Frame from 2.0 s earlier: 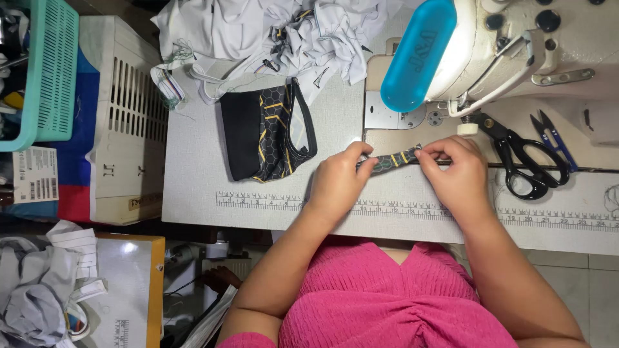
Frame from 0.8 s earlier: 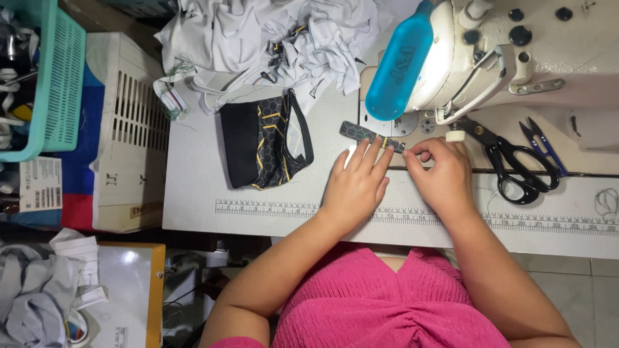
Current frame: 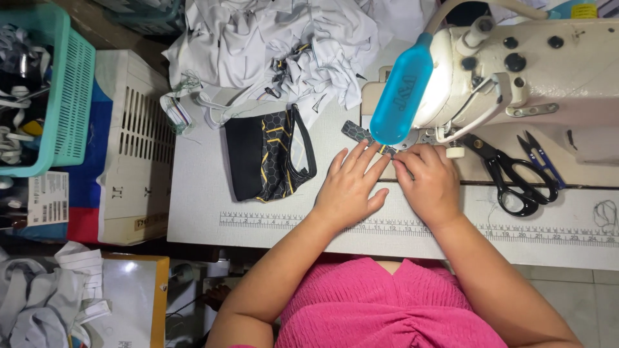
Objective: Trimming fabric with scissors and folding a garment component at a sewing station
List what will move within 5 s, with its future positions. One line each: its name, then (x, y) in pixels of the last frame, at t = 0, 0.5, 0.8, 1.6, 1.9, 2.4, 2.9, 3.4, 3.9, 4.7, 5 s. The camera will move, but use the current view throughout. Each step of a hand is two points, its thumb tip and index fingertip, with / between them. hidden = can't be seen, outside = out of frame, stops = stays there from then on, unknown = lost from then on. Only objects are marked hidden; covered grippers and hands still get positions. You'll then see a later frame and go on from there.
narrow black and yellow patterned fabric strip: (368, 139) (367, 139) (367, 139) (368, 137) (370, 123) (373, 109) (373, 105) (373, 105) (375, 102) (370, 104) (369, 105)
left hand: (387, 191)/(389, 156) (385, 193)/(385, 159) (388, 193)/(386, 158) (392, 189)/(390, 147) (385, 178)/(388, 139) (388, 172)/(390, 130) (389, 170)/(392, 128) (388, 171)/(391, 130) stops
right hand: (398, 162)/(397, 158) (398, 156)/(396, 154) (398, 155)/(397, 153) (400, 159)/(398, 155) (398, 162)/(396, 151) (401, 159)/(400, 151) (400, 159)/(400, 151) (400, 158)/(401, 153) (399, 159)/(402, 154) (405, 159)/(401, 143) (410, 162)/(408, 145)

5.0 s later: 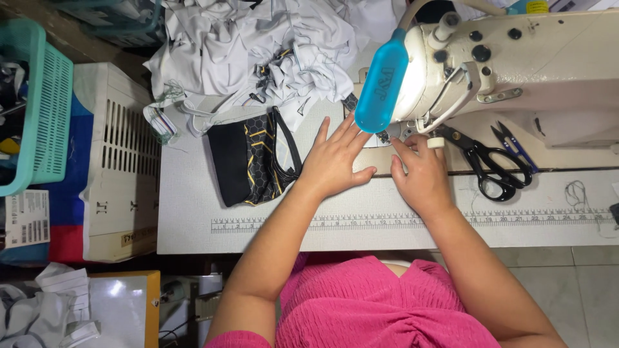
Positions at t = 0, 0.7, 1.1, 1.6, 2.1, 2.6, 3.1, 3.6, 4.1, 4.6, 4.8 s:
narrow black and yellow patterned fabric strip: (352, 104) (348, 105) (349, 105) (355, 102) (355, 103) (354, 100) (356, 104) (343, 107) (366, 117) (362, 125) (361, 128)
large black tailor's scissors: (484, 158) (484, 158) (484, 158) (484, 158) (484, 158) (484, 158) (484, 158) (484, 158) (469, 154) (474, 156) (474, 157)
left hand: (375, 171)/(375, 127) (374, 168)/(370, 128) (375, 166)/(371, 129) (375, 165)/(374, 128) (375, 164)/(370, 123) (376, 161)/(368, 119) (372, 160)/(357, 114) (359, 137)/(363, 116) (367, 117)/(358, 113) (353, 125)/(362, 119) (350, 127)/(354, 124)
right hand: (395, 156)/(392, 140) (392, 155)/(387, 140) (391, 157)/(387, 142) (392, 151)/(387, 136) (393, 155)/(391, 144) (426, 149)/(427, 138) (451, 159)/(445, 154) (494, 167)/(484, 157) (483, 171)/(485, 152) (486, 184)/(488, 156) (487, 184)/(488, 156)

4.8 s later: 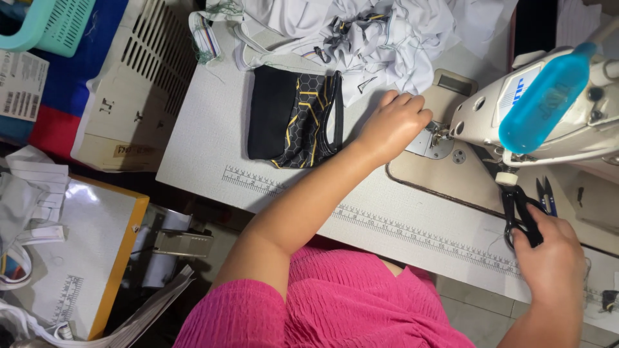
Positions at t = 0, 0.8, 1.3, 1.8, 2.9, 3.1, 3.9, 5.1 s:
narrow black and yellow patterned fabric strip: (424, 130) (412, 141) (402, 172) (400, 175) (388, 160) (388, 159) (388, 159) (434, 179)
large black tailor's scissors: (516, 201) (514, 206) (478, 248) (443, 221) (425, 201) (425, 202) (422, 197) (520, 240)
left hand: (412, 125)/(418, 123) (410, 149)/(405, 140) (416, 153)/(412, 139) (412, 157)/(409, 144) (397, 142)/(394, 129) (396, 142)/(393, 129) (396, 141)/(393, 128) (417, 191)/(425, 184)
right hand: (520, 232)/(532, 206) (512, 236)/(527, 214) (505, 295)/(467, 274) (464, 253)/(433, 246) (446, 225)/(417, 227) (444, 225)/(417, 226) (448, 220)/(411, 221) (509, 276)/(521, 264)

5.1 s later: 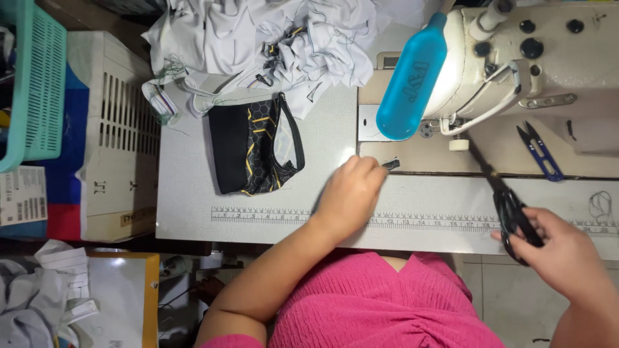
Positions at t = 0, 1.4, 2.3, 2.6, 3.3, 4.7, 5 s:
narrow black and yellow patterned fabric strip: (389, 166) (356, 118) (361, 100) (360, 98) (360, 97) (366, 91) (365, 91)
large black tailor's scissors: (503, 198) (496, 145) stops
left hand: (377, 182)/(382, 174) (383, 162)/(386, 130) (381, 155)/(388, 121) (381, 156)/(388, 121) (381, 156)/(384, 117) (380, 148)/(385, 112) (381, 148)/(385, 110)
right hand: (502, 238)/(513, 222) (421, 158)/(398, 144) (415, 156)/(399, 140) (413, 157)/(398, 139) (426, 175)/(407, 155) (423, 190)/(408, 175) (423, 190)/(408, 176)

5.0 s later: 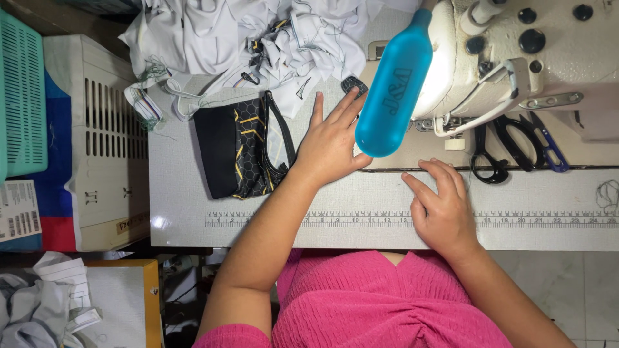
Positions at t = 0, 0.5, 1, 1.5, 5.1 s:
left hand: (374, 148)/(377, 107) (376, 150)/(377, 107) (381, 150)/(377, 107) (382, 150)/(379, 105) (346, 128)/(346, 126)

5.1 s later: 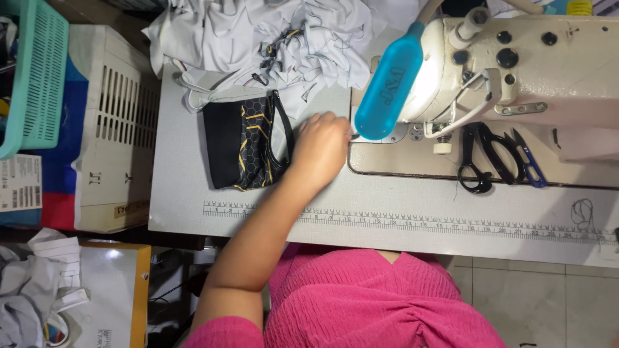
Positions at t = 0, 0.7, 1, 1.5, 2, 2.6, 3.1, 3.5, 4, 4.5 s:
narrow black and yellow patterned fabric strip: hidden (323, 166) (323, 163) (322, 164) (323, 164) (331, 192) (335, 206) (331, 204) (368, 227) (360, 216)
large black tailor's scissors: (483, 150) (469, 155) (467, 230) (379, 215) (368, 204) (401, 218) (490, 183) (472, 160) (477, 163) (477, 163)
left hand: (346, 137)/(346, 135) (332, 166)/(330, 165) (327, 162)/(327, 166) (327, 162)/(326, 168) (328, 162)/(327, 167) (338, 193)/(340, 166) (315, 210)/(330, 200) (349, 221)/(348, 213) (367, 223)/(367, 217) (361, 208)/(359, 203)

